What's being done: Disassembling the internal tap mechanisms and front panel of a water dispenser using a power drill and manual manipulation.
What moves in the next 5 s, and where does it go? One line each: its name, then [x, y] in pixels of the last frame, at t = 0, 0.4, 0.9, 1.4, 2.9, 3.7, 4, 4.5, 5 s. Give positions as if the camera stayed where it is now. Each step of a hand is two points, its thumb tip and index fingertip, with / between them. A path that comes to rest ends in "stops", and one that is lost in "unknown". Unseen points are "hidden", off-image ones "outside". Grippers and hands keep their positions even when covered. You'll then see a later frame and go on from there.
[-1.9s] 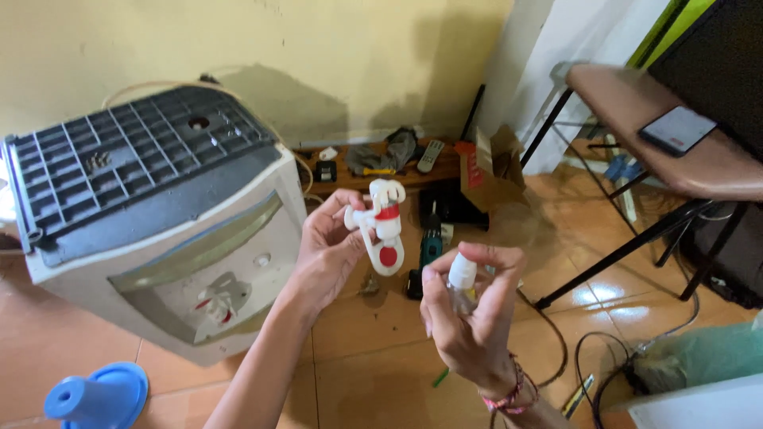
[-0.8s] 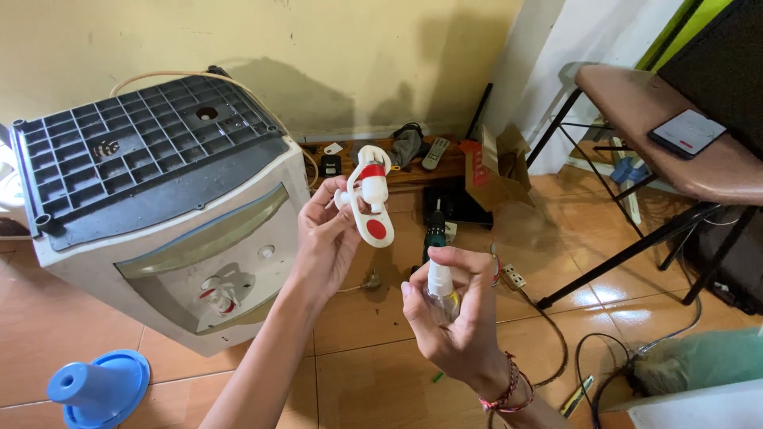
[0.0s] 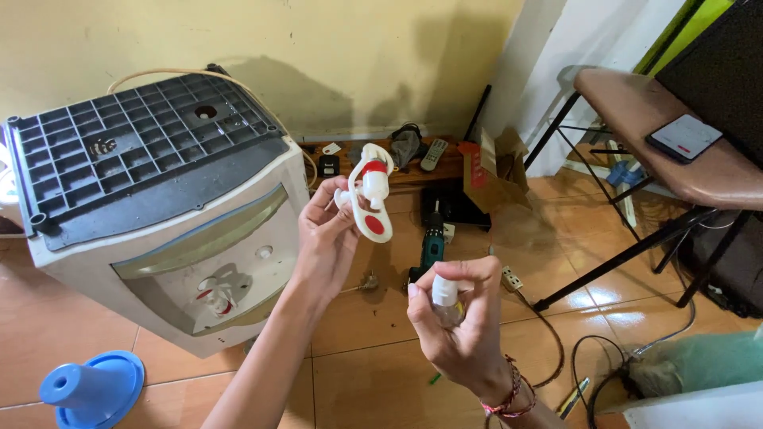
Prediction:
white and red dispenser tap: [372, 192] [376, 195] [382, 196] [398, 209] [405, 215] [408, 220] [405, 225] [401, 225] [401, 207]
small clear spray bottle with green label: [447, 306] [456, 293] [458, 285] [451, 305] [440, 318] [456, 308] [459, 306] [450, 312] [447, 313]
left hand: [355, 206]/[348, 185] [355, 201]/[363, 194] [361, 199]/[366, 204] [376, 210]/[382, 201] [384, 212]/[381, 202] [386, 214]/[387, 204] [385, 213]/[389, 205] [386, 208]/[386, 214] [381, 200]/[369, 216]
right hand: [413, 296]/[445, 270] [496, 242]/[444, 222] [497, 236]/[461, 243] [503, 244]/[453, 307] [457, 262]/[428, 326] [479, 254]/[452, 303] [484, 252]/[456, 302] [471, 257]/[441, 310] [466, 258]/[438, 311]

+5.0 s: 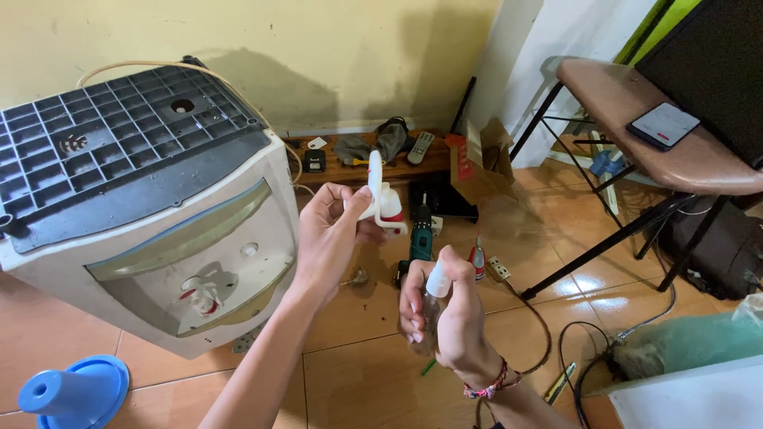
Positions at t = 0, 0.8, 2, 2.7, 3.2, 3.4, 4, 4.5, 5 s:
white and red dispenser tap: [383, 201] [392, 200] [382, 203] [369, 213] [375, 210] [378, 220] [369, 249] [377, 240] [382, 240]
small clear spray bottle with green label: [432, 307] [437, 302] [435, 302] [438, 304] [431, 301] [431, 301] [426, 278] [424, 273] [440, 271]
left hand: [362, 195]/[351, 211] [379, 221]/[362, 218] [378, 218]/[367, 198] [360, 204]/[343, 200] [358, 203]/[346, 200] [361, 204]/[350, 206] [360, 211]/[369, 228] [373, 223]/[380, 230] [346, 187]/[385, 212]
right hand: [450, 251]/[423, 305] [455, 250]/[431, 298] [454, 248]/[426, 300] [453, 258]/[429, 299] [446, 254]/[418, 302] [443, 258]/[417, 302] [392, 275]/[406, 272] [371, 279]/[396, 253] [392, 269]/[408, 239]

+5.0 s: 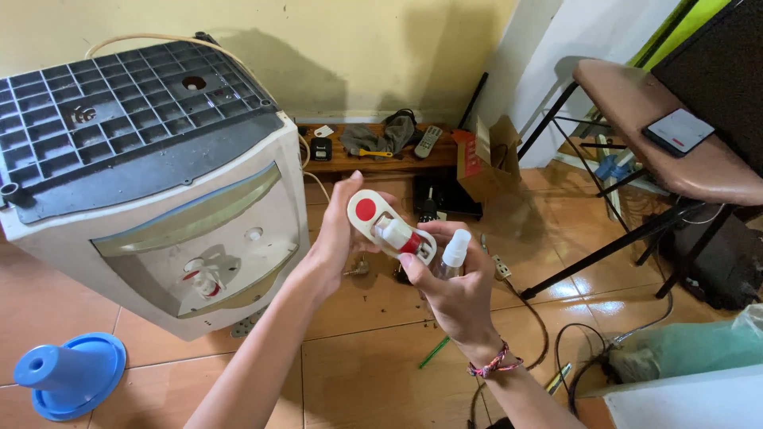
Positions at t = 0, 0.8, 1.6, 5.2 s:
left hand: [359, 172]/[396, 201] [360, 177]/[407, 194] [369, 204]/[390, 185] unknown
right hand: [401, 259]/[419, 230] [413, 243]/[427, 215] [447, 227]/[432, 213] [611, 320]/[627, 333]

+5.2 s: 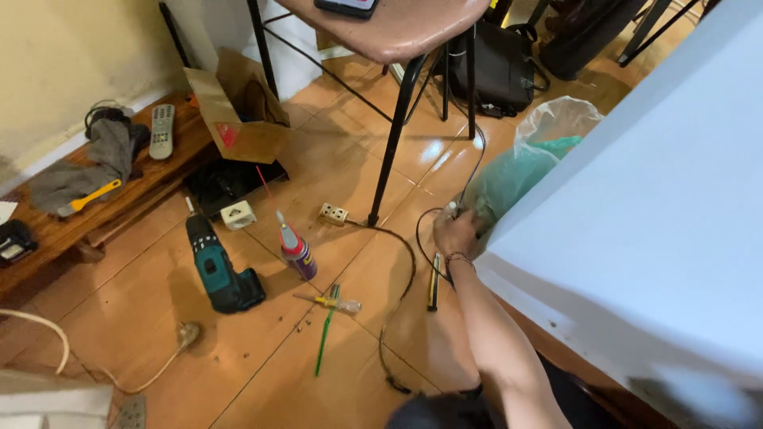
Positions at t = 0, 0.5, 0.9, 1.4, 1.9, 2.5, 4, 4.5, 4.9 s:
right hand: [440, 212]/[460, 212] [310, 295]/[325, 272] [242, 384]/[241, 351] outside outside outside outside outside outside

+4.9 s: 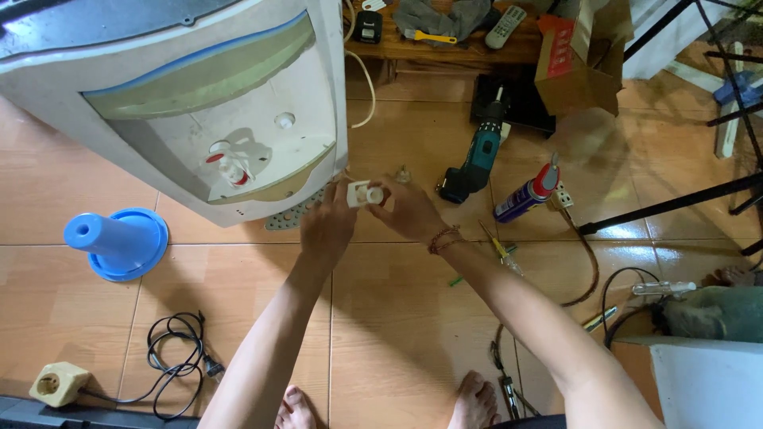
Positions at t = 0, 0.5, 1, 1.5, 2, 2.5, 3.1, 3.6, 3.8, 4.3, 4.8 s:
white and red dispenser tap: [365, 194] [359, 234] [359, 236] [354, 236] [354, 228] [356, 226] [342, 257] [386, 210] [403, 202] [422, 220] [434, 259]
left hand: [350, 203]/[340, 181] [337, 285]/[341, 265] [339, 284]/[341, 268] [334, 279]/[336, 268] [308, 277]/[315, 257] [315, 281]/[319, 269] [350, 266]/[341, 229] [386, 218]/[384, 189] [404, 215]/[403, 185] [427, 229]/[429, 195] [396, 312]/[412, 295]
right hand: [370, 206]/[368, 187] [380, 248]/[375, 233] [384, 254]/[379, 233] [388, 258]/[379, 231] [362, 257]/[348, 224] [358, 246]/[355, 237] [358, 253]/[355, 249] [395, 224]/[393, 200] [417, 222]/[412, 197] [439, 226]/[445, 207] [452, 265]/[461, 252]

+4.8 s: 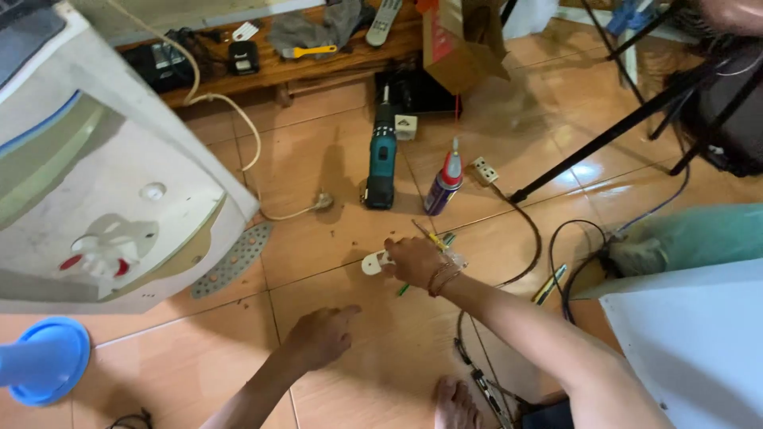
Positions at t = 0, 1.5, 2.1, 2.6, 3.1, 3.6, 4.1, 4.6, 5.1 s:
small clear spray bottle with green label: hidden outside outside outside [463, 44] [263, 221] [154, 332] [244, 298] [209, 313]
right hand: [388, 267]/[394, 251] outside outside outside [468, 75]/[479, 49] [321, 217]/[304, 221] [203, 330]/[168, 324] [268, 273]/[220, 270] [236, 309]/[211, 262]

